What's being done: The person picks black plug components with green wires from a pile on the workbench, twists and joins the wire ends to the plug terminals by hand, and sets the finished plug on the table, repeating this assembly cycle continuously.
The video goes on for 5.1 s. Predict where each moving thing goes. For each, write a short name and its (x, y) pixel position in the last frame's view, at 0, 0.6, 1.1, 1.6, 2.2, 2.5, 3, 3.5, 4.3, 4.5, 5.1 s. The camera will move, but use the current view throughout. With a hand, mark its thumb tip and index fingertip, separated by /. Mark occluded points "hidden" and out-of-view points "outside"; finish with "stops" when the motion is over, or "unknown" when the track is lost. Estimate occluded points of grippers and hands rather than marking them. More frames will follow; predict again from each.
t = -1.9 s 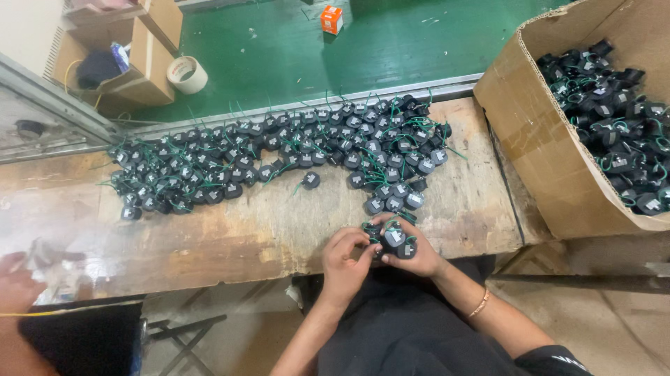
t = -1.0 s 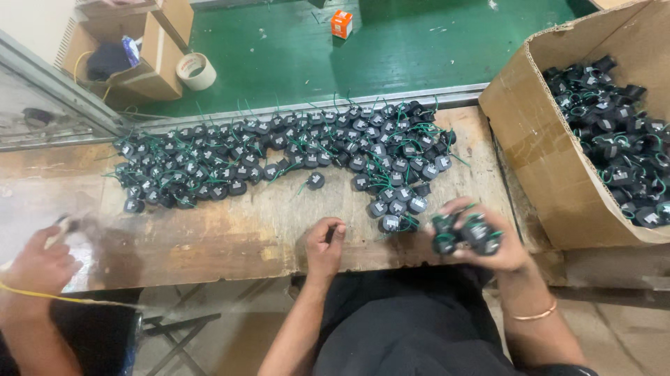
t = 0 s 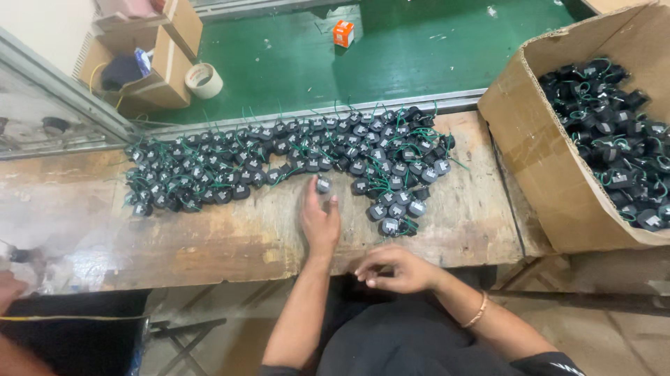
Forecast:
black plug with green wire: (323, 185) (346, 209) (357, 218) (375, 247) (377, 257) (373, 260) (369, 265) (360, 267) (360, 264) stops
black plug with green wire: hidden hidden hidden hidden hidden hidden hidden hidden (295, 219) (290, 218) (273, 220)
cluster of black plugs with green wires: (222, 182) (222, 182) (222, 182) (222, 182) (222, 182) (220, 174) (253, 194) (313, 201) stops
left hand: (334, 197)/(312, 178) (339, 206)/(334, 200) (350, 216)/(347, 210) (362, 244)/(364, 237) (307, 204)/(300, 199) (243, 140)/(212, 126) (285, 181)/(267, 168) (346, 197)/(337, 191) (310, 214)/(290, 192) (306, 211)/(285, 186) (288, 199)/(269, 191)
right hand: (370, 279)/(362, 273) (377, 252)/(370, 236) (379, 247)/(378, 219) (372, 260)/(366, 243) (368, 267)/(366, 249) (372, 267)/(358, 249) (366, 270)/(351, 262) (355, 271)/(343, 268) (355, 267)/(346, 263) (355, 265)/(347, 261) (347, 261)/(339, 258)

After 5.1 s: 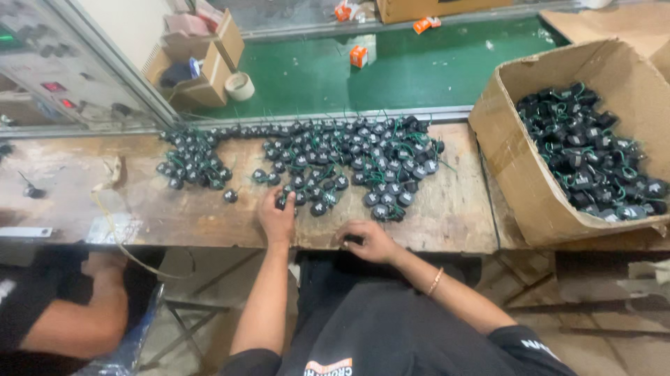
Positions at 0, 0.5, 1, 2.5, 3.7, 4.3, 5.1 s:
black plug with green wire: (283, 200) (284, 211) (285, 213) (290, 218) (342, 243) (367, 236) (362, 242)
black plug with green wire: hidden hidden (287, 193) (287, 193) (287, 193) (287, 193) (347, 237)
left hand: (297, 182)/(282, 175) (282, 183)/(274, 180) (267, 197)/(270, 191) (300, 214)/(292, 205) (336, 246)/(336, 237) (265, 205)/(257, 194) (342, 221)/(340, 212)
right hand: (343, 243)/(336, 239) (345, 245)/(336, 243) (352, 246)/(347, 239) (342, 251)/(332, 248) (338, 256)/(337, 237) (342, 250)/(354, 237) (342, 254)/(341, 225)

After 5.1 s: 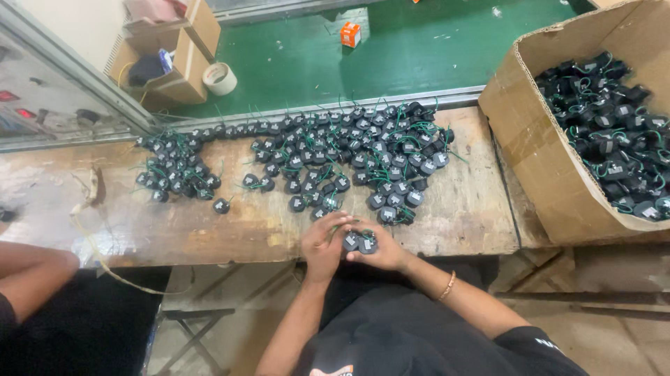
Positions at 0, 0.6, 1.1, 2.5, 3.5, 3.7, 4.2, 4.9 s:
black plug with green wire: (367, 243) (360, 251) (372, 229) (373, 234) (376, 233) (376, 234) (376, 233) (378, 228)
black plug with green wire: (351, 241) (347, 249) (357, 229) (356, 231) (360, 228) (359, 228) (359, 228) (363, 220)
black plug with green wire: (296, 204) (296, 204) (300, 205) (347, 250) (350, 247) (350, 248) (348, 246) (353, 237)
handful of black plugs with green wires: (199, 183) (199, 183) (199, 183) (199, 183) (203, 181) (255, 191) (280, 202) (283, 210)
left hand: (344, 224)/(342, 215) (339, 236)/(330, 234) (311, 213)/(306, 209) (346, 240)/(332, 234) (226, 157)/(200, 144) (270, 174)/(250, 160) (296, 198)/(267, 182) (299, 235)/(289, 225)
right hand: (347, 258)/(344, 225) (343, 262)/(340, 240) (361, 230)/(347, 219) (355, 247)/(345, 224) (356, 247)/(345, 220) (358, 248)/(348, 216) (359, 247)/(348, 218) (362, 238)/(353, 218)

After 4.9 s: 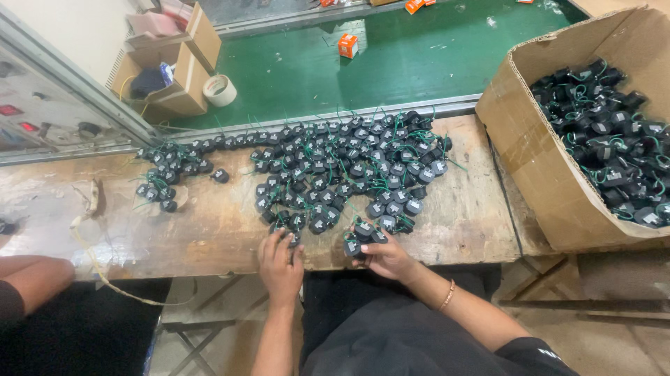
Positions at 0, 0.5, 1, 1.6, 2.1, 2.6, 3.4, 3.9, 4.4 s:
black plug with green wire: (378, 237) (377, 235) (377, 234) (368, 249) (379, 241) (554, 159) hidden hidden hidden
black plug with green wire: (363, 229) (364, 226) (365, 224) (356, 236) (369, 227) (550, 141) hidden hidden hidden
black plug with green wire: (353, 247) (351, 240) (350, 232) (342, 239) (351, 233) (517, 138) hidden hidden hidden
black plug with green wire: (292, 239) (289, 237) (341, 255) (337, 257) (350, 249) (504, 158) hidden hidden hidden
left hand: (299, 244)/(289, 235) (294, 236)/(286, 226) (336, 244)/(336, 236) (338, 249)/(327, 244) (317, 251)/(311, 242) (265, 227)/(270, 209) (278, 231)/(271, 220) (379, 277)/(406, 264) (405, 299)/(388, 262)
right hand: (362, 247)/(353, 226) (364, 243)/(356, 219) (361, 246)/(355, 218) (346, 260)/(346, 227) (358, 253)/(356, 222) (524, 166)/(541, 134) (446, 283)/(426, 249) (382, 326)/(358, 262) (380, 324)/(356, 272)

